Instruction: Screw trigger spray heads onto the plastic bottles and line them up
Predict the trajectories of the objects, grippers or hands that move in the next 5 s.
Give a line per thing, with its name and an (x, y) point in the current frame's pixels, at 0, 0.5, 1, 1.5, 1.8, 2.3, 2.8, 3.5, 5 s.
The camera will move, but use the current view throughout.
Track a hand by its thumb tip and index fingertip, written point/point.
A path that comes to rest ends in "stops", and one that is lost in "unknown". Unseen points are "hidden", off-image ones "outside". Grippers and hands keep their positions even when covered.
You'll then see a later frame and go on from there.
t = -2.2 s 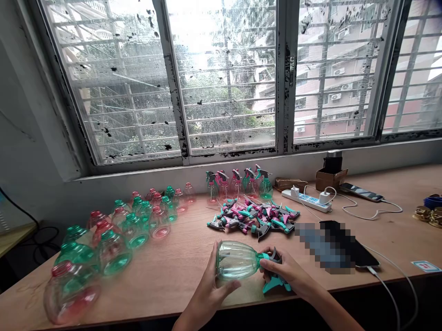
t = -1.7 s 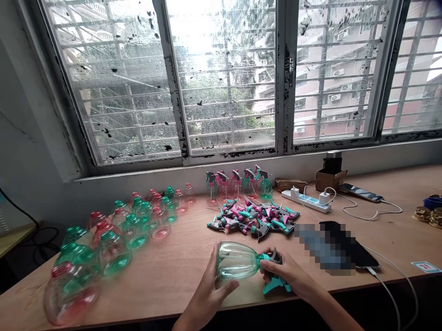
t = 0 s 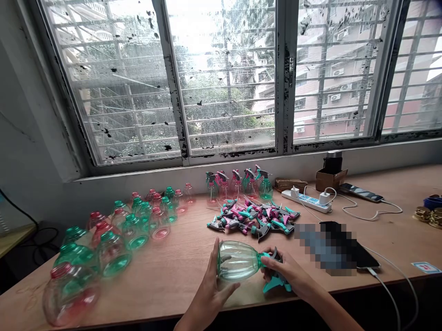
left hand: (237, 281)/(217, 240) (237, 280)/(217, 240) (237, 281)/(218, 240) (237, 280)/(219, 240) (238, 281)/(217, 239) (236, 272)/(222, 241) (233, 274)/(216, 240) (236, 279)/(219, 240) (236, 280)/(217, 240)

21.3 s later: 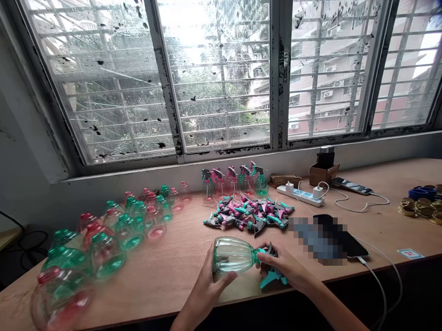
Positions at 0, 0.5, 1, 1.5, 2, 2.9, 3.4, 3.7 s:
left hand: (233, 269)/(221, 238) (234, 271)/(220, 238) (232, 270)/(217, 237) (234, 272)/(217, 237) (231, 270)/(214, 235) (231, 270)/(214, 235) (231, 269)/(215, 235) (230, 269)/(211, 238)

